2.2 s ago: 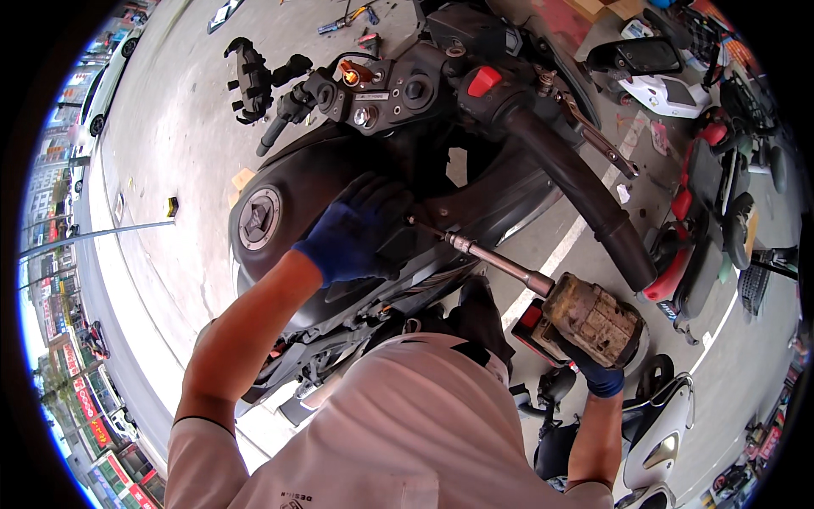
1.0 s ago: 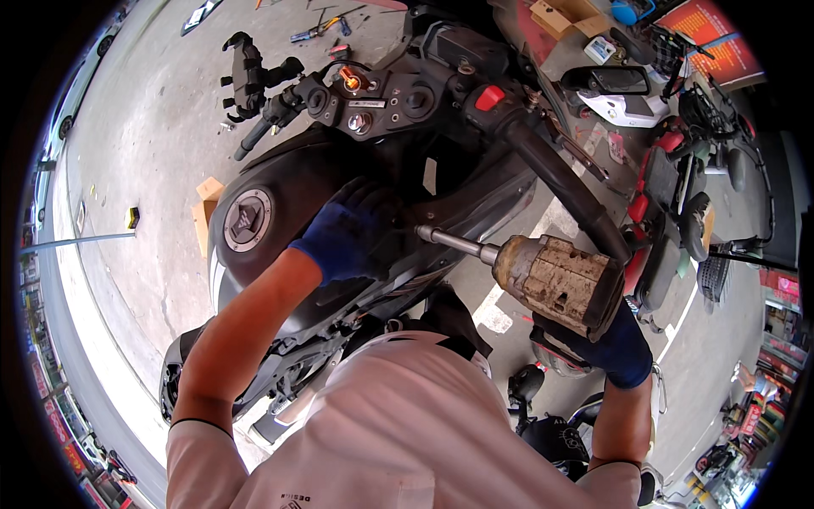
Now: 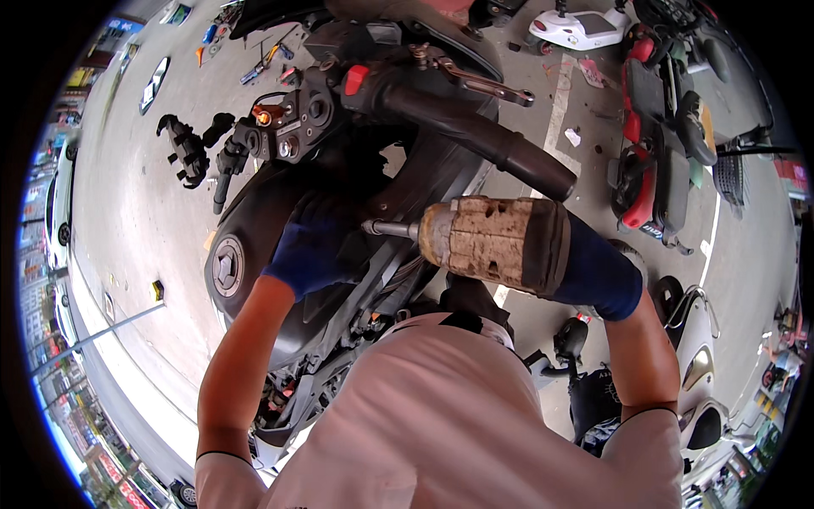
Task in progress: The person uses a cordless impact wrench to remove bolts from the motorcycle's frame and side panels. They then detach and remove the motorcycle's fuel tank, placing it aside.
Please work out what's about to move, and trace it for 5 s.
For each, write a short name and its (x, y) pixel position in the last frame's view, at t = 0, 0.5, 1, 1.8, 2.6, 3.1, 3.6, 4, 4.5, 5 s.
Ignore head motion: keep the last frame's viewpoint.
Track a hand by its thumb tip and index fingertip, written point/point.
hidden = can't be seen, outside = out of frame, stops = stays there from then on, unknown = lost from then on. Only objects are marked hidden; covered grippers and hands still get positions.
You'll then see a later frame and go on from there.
cordless impact wrench with long extension bit: (490, 243) (471, 256) (520, 263) (591, 252) (506, 186) (292, 481) (379, 474) (391, 482) (415, 482) (398, 469)
left hand: (357, 269)/(357, 214) (355, 268)/(351, 212) (364, 255)/(353, 205) (334, 314)/(301, 289) (296, 373)/(302, 356) (262, 493)/(258, 485) (354, 486)/(361, 484) (363, 498)/(371, 497) (388, 502)/(398, 499) (378, 483)/(385, 483)
right hand: (509, 286)/(494, 228) (500, 268)/(492, 229) (535, 247)/(512, 212) (577, 226)/(567, 217) (407, 247)/(403, 197) (311, 463)/(286, 460) (237, 315)/(214, 302) (237, 315)/(219, 302) (238, 313)/(221, 299) (227, 303)/(218, 292)

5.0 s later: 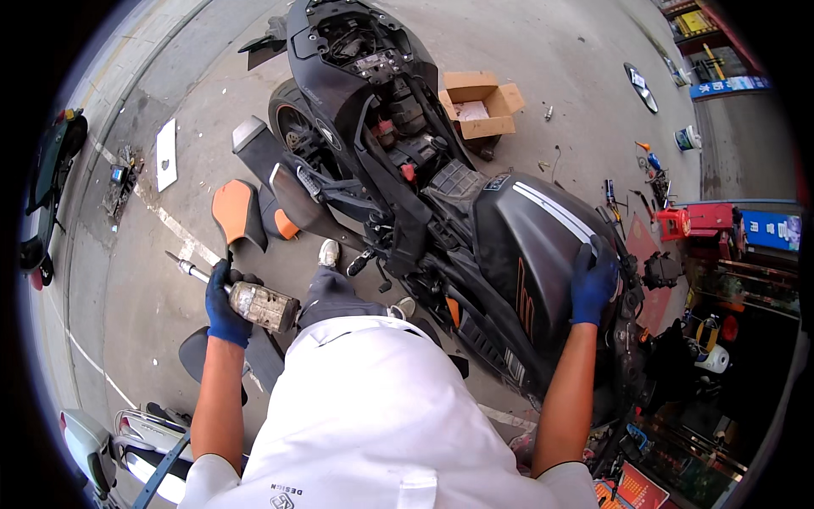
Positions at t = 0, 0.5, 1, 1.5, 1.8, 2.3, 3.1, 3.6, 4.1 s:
cordless impact wrench with long extension bit: (261, 307) (229, 279) (216, 251) (203, 257) (216, 250) (221, 232) hidden hidden (232, 287)
left hand: (225, 261)/(228, 277) (213, 234)/(213, 247) (206, 203)/(204, 220) (194, 205)/(191, 221) (210, 201)/(208, 216) (233, 215)/(224, 229) (314, 195)/(302, 207) (305, 193)/(292, 206) (242, 243)/(238, 261)
right hand: (590, 247)/(596, 239) (546, 270)/(569, 258) (474, 283)/(467, 277) (467, 281)/(464, 278) (466, 289)/(461, 295) (476, 308)/(467, 312) (507, 381)/(493, 374) (490, 378)/(483, 373) (465, 375)/(460, 379)

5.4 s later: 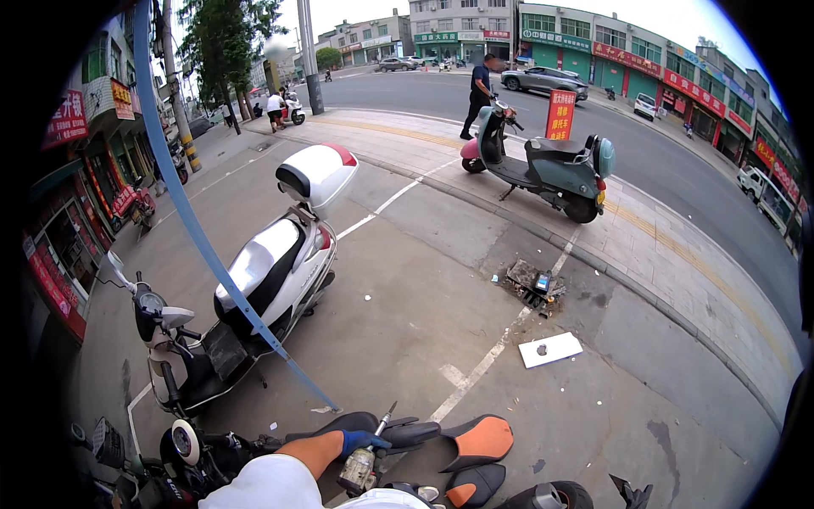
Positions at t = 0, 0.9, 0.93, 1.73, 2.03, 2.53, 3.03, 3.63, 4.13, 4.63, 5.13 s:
cordless impact wrench with long extension bit: (360, 466) hidden hidden hidden hidden hidden (686, 370) (719, 441) (699, 508) hidden hidden
left hand: (390, 445)/(385, 451) (370, 462)/(364, 468) (372, 455)/(368, 461) (462, 304)/(459, 308) (524, 291)/(517, 297) (640, 338)/(634, 337) (675, 381)/(673, 376) (713, 460)/(712, 455) outside unknown
right hand: outside (604, 501)/outside (603, 488)/(623, 498) (554, 470)/(551, 483) (588, 432)/(583, 443) (568, 461)/(560, 458) (624, 460)/(620, 458) outside outside outside outside

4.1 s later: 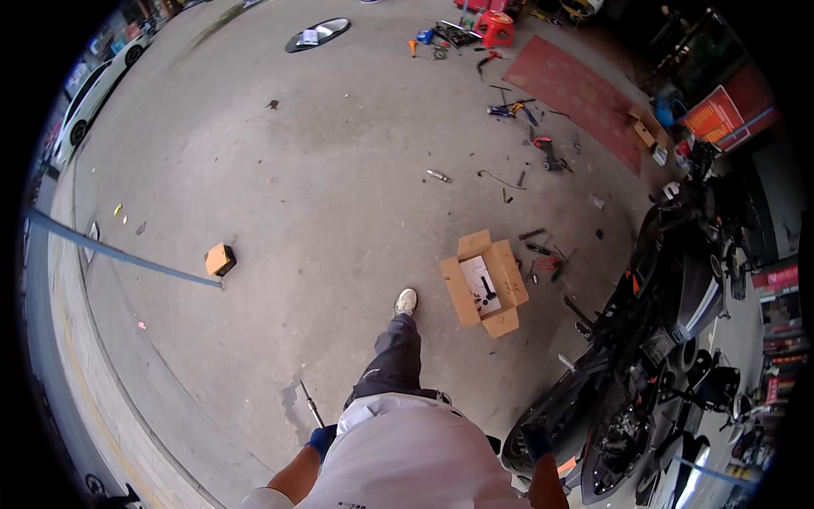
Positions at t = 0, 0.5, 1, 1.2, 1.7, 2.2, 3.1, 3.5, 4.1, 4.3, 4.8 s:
cordless impact wrench with long extension bit: (324, 433) (327, 259) (330, 253) (352, 226) (492, 159) (519, 204) stops
left hand: (339, 419)/(341, 424) (330, 229)/(333, 241) (350, 232)/(348, 237) (364, 207)/(364, 212) (486, 155)/(484, 163) (319, 191)/(314, 202) (377, 145)/(375, 151) (438, 131)/(427, 140) (476, 151)/(467, 155) (470, 152)/(464, 153) (447, 153)/(442, 157)
right hand: (522, 424)/(521, 430) (538, 373)/(533, 378) (496, 377)/(492, 383) (512, 315)/(511, 321) (483, 167)/(498, 165) (511, 207)/(518, 221) (503, 293)/(496, 299) (435, 297)/(419, 301) (462, 321)/(451, 322) (486, 332)/(475, 334) (514, 323)/(506, 326)

